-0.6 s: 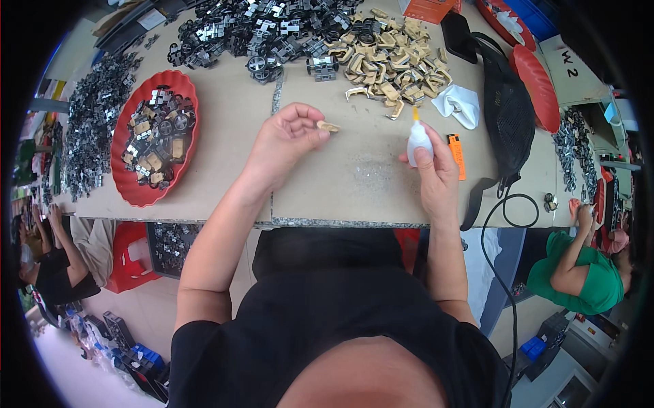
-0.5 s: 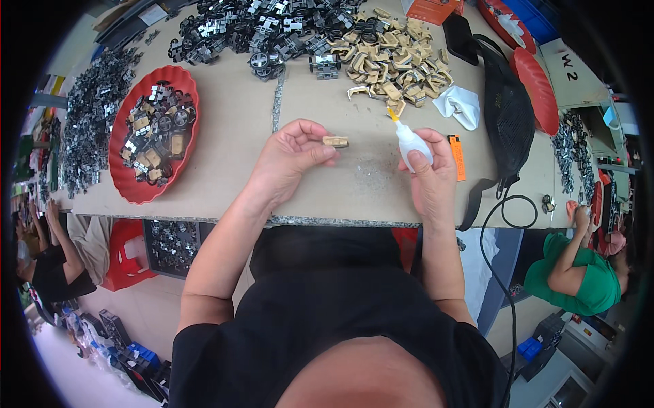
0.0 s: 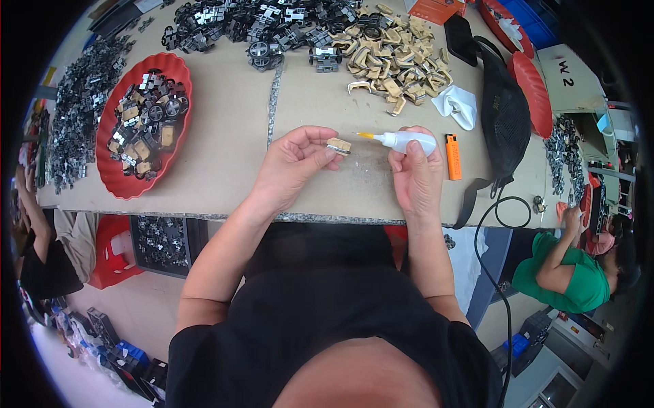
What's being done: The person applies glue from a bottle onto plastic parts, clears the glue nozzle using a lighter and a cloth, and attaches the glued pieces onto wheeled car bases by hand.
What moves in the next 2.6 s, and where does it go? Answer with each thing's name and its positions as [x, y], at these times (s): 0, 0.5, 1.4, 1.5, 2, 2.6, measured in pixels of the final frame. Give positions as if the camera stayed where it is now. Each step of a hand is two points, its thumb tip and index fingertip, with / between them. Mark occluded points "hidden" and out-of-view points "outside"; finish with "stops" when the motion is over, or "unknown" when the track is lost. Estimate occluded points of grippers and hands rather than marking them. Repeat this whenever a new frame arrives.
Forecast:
white glue bottle with yellow nozzle: [408, 142] [395, 156] [390, 159] stops
right hand: [415, 141]/[411, 132] [392, 159]/[398, 148] [381, 163]/[394, 149] [381, 164]/[394, 149] stops

